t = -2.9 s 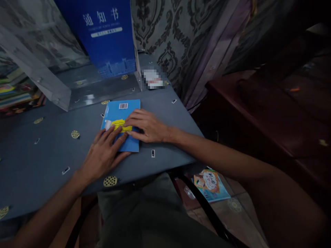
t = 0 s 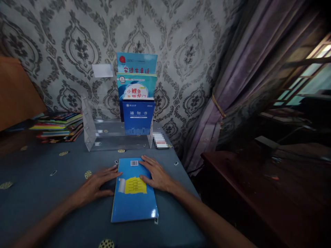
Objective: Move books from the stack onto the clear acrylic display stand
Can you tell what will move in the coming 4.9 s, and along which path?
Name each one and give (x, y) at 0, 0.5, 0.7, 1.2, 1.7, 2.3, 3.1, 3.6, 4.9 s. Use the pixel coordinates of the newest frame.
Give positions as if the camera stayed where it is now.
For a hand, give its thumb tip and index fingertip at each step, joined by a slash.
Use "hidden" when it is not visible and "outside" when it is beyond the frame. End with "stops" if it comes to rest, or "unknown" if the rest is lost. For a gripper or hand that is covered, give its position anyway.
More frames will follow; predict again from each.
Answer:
blue book with yellow heart: (134, 187) (138, 186) (139, 184) (143, 182) (135, 148) (119, 172) (117, 173) (118, 173) (126, 171)
left hand: (113, 191)/(122, 172) (116, 198)/(127, 193) (118, 205)/(132, 199) (125, 182)/(135, 175) (124, 149)/(127, 147) (123, 150)/(121, 158) (137, 180)/(135, 166) (137, 178)/(135, 167) (116, 156)/(120, 156)
right hand: (139, 177)/(138, 162) (141, 178)/(139, 163) (142, 177)/(139, 162) (143, 165)/(139, 161) (141, 159)/(138, 154) (139, 158)/(138, 163) (144, 157)/(140, 165) (142, 156)/(140, 165) (136, 182)/(129, 173)

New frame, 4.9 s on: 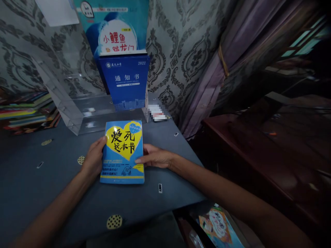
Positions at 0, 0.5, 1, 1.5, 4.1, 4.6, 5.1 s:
blue book with yellow heart: (123, 152) (123, 150) (126, 139) (128, 104) (129, 80) (130, 83) (129, 83)
left hand: (108, 137)/(113, 137) (107, 136)/(111, 135) (107, 124)/(109, 129) (109, 86)/(108, 97) (114, 89)/(108, 89) (114, 86)/(107, 90) (112, 85)/(107, 87)
right hand: (136, 163)/(126, 153) (136, 166)/(125, 153) (138, 135)/(133, 133) (139, 103)/(136, 102) (143, 86)/(141, 80) (146, 86)/(145, 82) (144, 86)/(144, 84)

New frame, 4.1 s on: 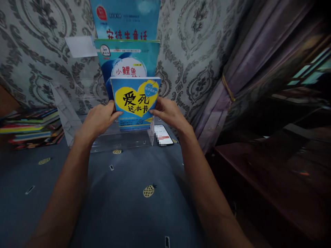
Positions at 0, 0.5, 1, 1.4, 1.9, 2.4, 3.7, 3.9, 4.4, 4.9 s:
left hand: (120, 112)/(115, 112) (120, 110)/(113, 112) (119, 109)/(113, 110) (119, 109)/(115, 109) (120, 109)/(115, 110) (118, 107)/(112, 105) (116, 99)/(111, 84) (116, 98)/(112, 84) (116, 99)/(112, 86) (115, 98)/(114, 85)
right hand: (149, 111)/(147, 106) (152, 111)/(151, 107) (150, 111)/(150, 109) (150, 111)/(150, 105) (149, 111)/(150, 109) (147, 105)/(152, 95) (135, 92)/(135, 86) (135, 92)/(136, 86) (146, 85)/(147, 74) (159, 83)/(155, 75)

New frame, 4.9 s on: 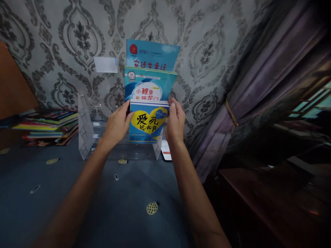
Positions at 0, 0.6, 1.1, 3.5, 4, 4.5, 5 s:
left hand: (132, 113)/(132, 101) (111, 128)/(119, 125) (126, 133)/(129, 123) (130, 134)/(133, 121) (85, 120)/(91, 116) (71, 122)/(64, 117) (55, 128)/(58, 126)
right hand: (172, 105)/(168, 97) (158, 142)/(163, 130) (155, 142)/(163, 131) (164, 119)/(164, 111) (156, 124)/(154, 114) (92, 202)/(87, 199) (93, 200)/(91, 202)

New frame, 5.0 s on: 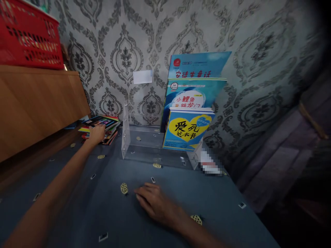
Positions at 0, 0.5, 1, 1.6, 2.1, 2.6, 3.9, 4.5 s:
black book with colorful pictures: (99, 123) (93, 133) (91, 161) (103, 172) (123, 210) (124, 218) (131, 225) (134, 222)
left hand: (104, 130)/(105, 129) (92, 147)/(96, 143) (97, 172)/(99, 173) (100, 163)/(100, 156) (119, 187)/(121, 175) (107, 191)/(111, 182) (135, 201)/(136, 184) (135, 203)/(136, 186)
right hand: (137, 197)/(134, 198) (136, 196)/(133, 198) (136, 195)/(134, 197) (137, 193)/(137, 197) (132, 204)/(127, 199) (133, 217)/(129, 198) (139, 192)/(132, 188) (137, 230)/(135, 203)

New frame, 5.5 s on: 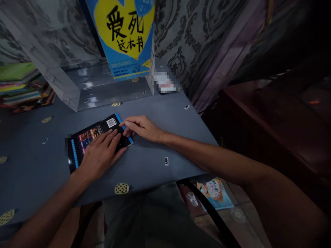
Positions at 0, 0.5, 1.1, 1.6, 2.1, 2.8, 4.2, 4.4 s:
black book with colorful pictures: (99, 143) (101, 141) (97, 139) (104, 142) (108, 137) (109, 137) (100, 135) (101, 133)
left hand: (126, 147)/(122, 135) (123, 145)/(124, 135) (119, 147)/(120, 135) (92, 145)/(94, 134) (115, 167)/(116, 148) (110, 160)/(120, 150) (111, 149)/(104, 151) (123, 139)/(120, 129)
right hand: (123, 122)/(120, 129) (124, 122)/(121, 129) (123, 135)/(129, 143) (126, 128)/(126, 130) (121, 134)/(117, 135) (119, 143)/(124, 149) (130, 111)/(125, 111) (129, 113)/(124, 114)

